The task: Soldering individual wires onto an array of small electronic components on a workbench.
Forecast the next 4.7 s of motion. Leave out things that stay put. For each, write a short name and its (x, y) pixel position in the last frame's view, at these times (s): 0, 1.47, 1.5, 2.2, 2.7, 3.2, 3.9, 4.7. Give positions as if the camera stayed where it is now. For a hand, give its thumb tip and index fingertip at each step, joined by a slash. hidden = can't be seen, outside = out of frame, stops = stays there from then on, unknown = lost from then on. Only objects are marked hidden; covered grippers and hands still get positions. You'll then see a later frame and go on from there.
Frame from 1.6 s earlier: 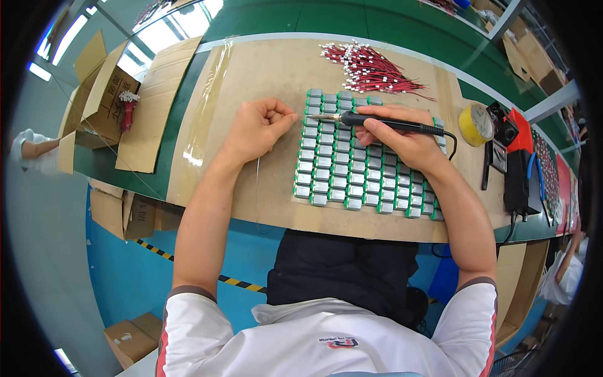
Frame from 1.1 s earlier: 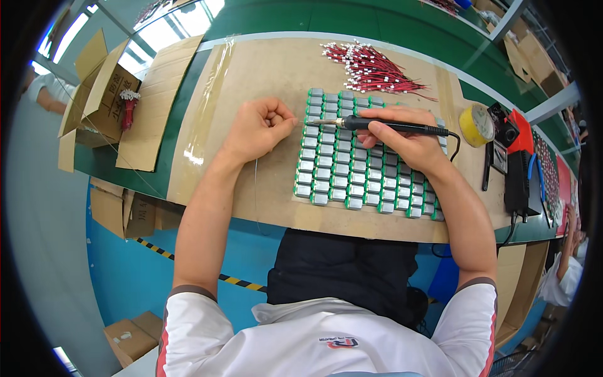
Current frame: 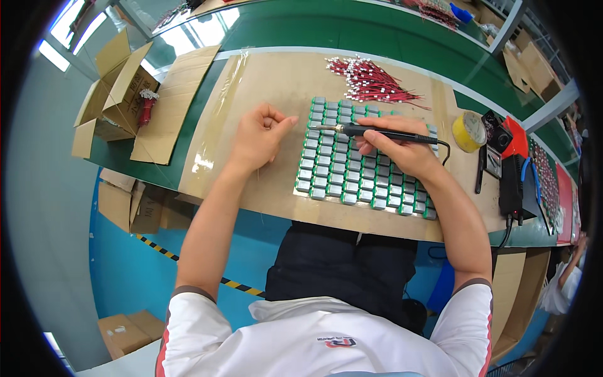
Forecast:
thin solder wire: (298, 117) (297, 128) (298, 129) (298, 128) (298, 131) (290, 131) (284, 124) (282, 127)
left hand: (293, 120)/(283, 126) (294, 128)/(290, 131) (294, 129)/(291, 132) (294, 129)/(290, 133) (295, 132)/(290, 135) (284, 131)/(281, 135) (277, 122)/(274, 126) (278, 129)/(276, 132)
right hand: (370, 136)/(359, 123) (363, 135)/(353, 123) (363, 136)/(354, 124) (362, 139)/(353, 126) (360, 138)/(351, 126) (348, 141)/(341, 129) (349, 137)/(341, 128) (363, 136)/(354, 125)

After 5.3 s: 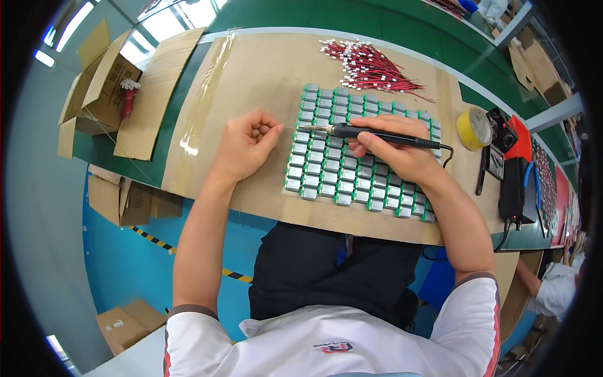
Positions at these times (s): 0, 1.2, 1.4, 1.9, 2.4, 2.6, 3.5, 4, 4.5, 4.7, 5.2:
black soldering iron: (367, 133) (369, 139) (367, 135) (366, 135) (370, 133) (370, 133) (367, 135) (365, 134) (381, 119) (375, 124) (369, 121)
thin solder wire: (285, 126) (285, 129) (284, 126) (278, 122) (286, 124) (289, 125) (287, 125) (284, 125) (275, 113) (275, 117) (271, 109)
left hand: (281, 128)/(277, 130) (279, 131)/(276, 133) (278, 128)/(276, 131) (273, 126)/(271, 128) (281, 127)/(278, 128) (282, 128)/(280, 129) (281, 128)/(278, 130) (280, 128)/(277, 129) (272, 115)/(267, 118) (273, 118)/(270, 122) (269, 114)/(267, 117)
right hand: (365, 139)/(354, 124) (358, 147)/(350, 129) (358, 143)/(349, 127) (357, 144)/(347, 127) (364, 138)/(355, 123) (363, 138)/(354, 123) (357, 143)/(347, 127) (356, 142)/(346, 127) (376, 123)/(363, 108) (369, 131)/(357, 115) (364, 125)/(352, 112)

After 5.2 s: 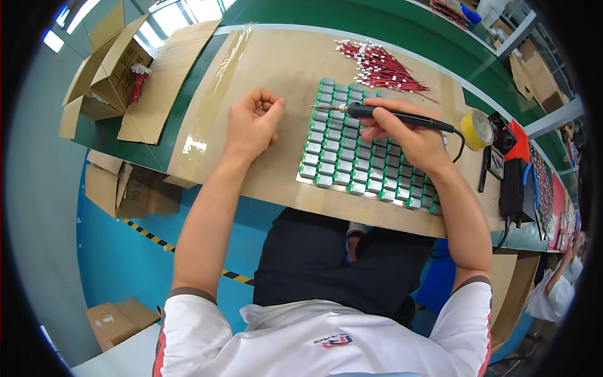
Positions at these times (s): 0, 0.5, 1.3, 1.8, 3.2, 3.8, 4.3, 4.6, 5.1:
black soldering iron: (382, 113) (372, 109) (361, 108) (388, 119) (380, 132) stops
thin solder wire: (285, 99) (287, 94) (290, 94) (297, 104) (295, 119) (293, 119) (285, 118) (285, 119) (272, 98)
left hand: (284, 103)/(281, 107) (284, 96)/(280, 102) (286, 97)/(283, 102) (293, 106)/(289, 109) (288, 122)/(283, 123) (287, 121)/(280, 123) (279, 116)/(274, 121) (280, 116)/(275, 121) (267, 97)/(267, 102)
right hand: (377, 116)/(366, 105) (368, 108)/(359, 102) (347, 105)/(346, 103) (389, 120)/(376, 107) (370, 136)/(361, 123) (369, 137)/(360, 124) (362, 133)/(352, 124) stops

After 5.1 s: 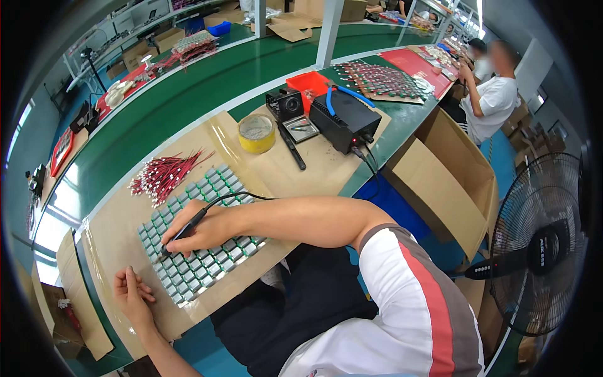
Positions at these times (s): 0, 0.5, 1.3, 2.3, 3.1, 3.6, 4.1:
thin solder wire: (131, 266) (144, 260) (153, 262) (153, 261) (153, 262) (154, 262) (148, 266)
left hand: (128, 268)/(132, 271) (143, 264)/(144, 266) (151, 266)/(153, 268) (152, 266)/(153, 267) (151, 267)/(152, 269) (152, 266)/(154, 268) (145, 270)/(146, 272)
right hand: (174, 250)/(169, 247) (182, 236)/(171, 231) (182, 235)/(172, 232) unknown

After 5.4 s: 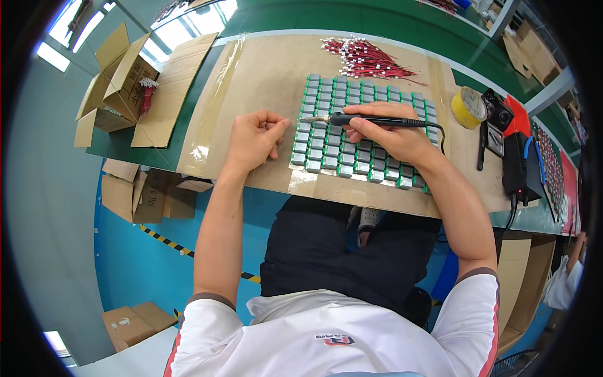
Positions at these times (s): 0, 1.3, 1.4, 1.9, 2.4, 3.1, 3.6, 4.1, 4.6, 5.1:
left hand: (287, 123)/(285, 127) (275, 115)/(273, 119) (278, 118)/(277, 120) (283, 125)/(281, 128) (280, 126)/(278, 130) (281, 126)/(279, 129) (286, 123)/(283, 126) (288, 125)/(287, 126) (283, 121)/(279, 123) (287, 128)/(283, 130)

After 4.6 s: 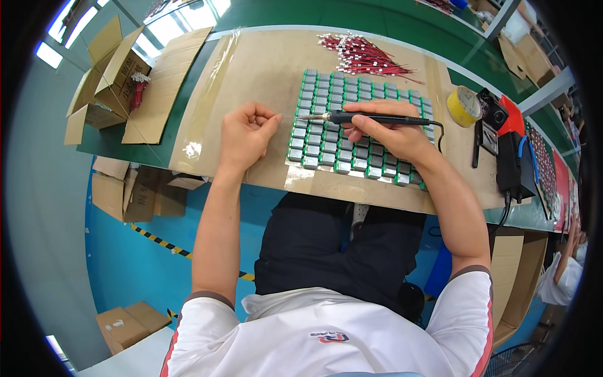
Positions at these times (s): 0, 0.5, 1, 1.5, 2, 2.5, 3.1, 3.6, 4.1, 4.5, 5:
thin solder wire: (283, 115) (287, 121) (278, 125) (278, 124) (282, 123) (270, 120) (274, 122) (281, 123) stops
left hand: (278, 116)/(274, 118) (282, 124)/(278, 125) (273, 125)/(269, 128) (274, 125)/(270, 128) (276, 124)/(272, 127) (264, 120)/(261, 124) (270, 123)/(266, 127) (276, 125)/(273, 130) stops
right hand: (357, 122)/(346, 110) (359, 127)/(348, 115) (346, 131)/(337, 118) (344, 130)/(335, 117) (348, 129)/(339, 119) (356, 128)/(346, 114) (361, 120)/(347, 107) (357, 130)/(345, 117) stops

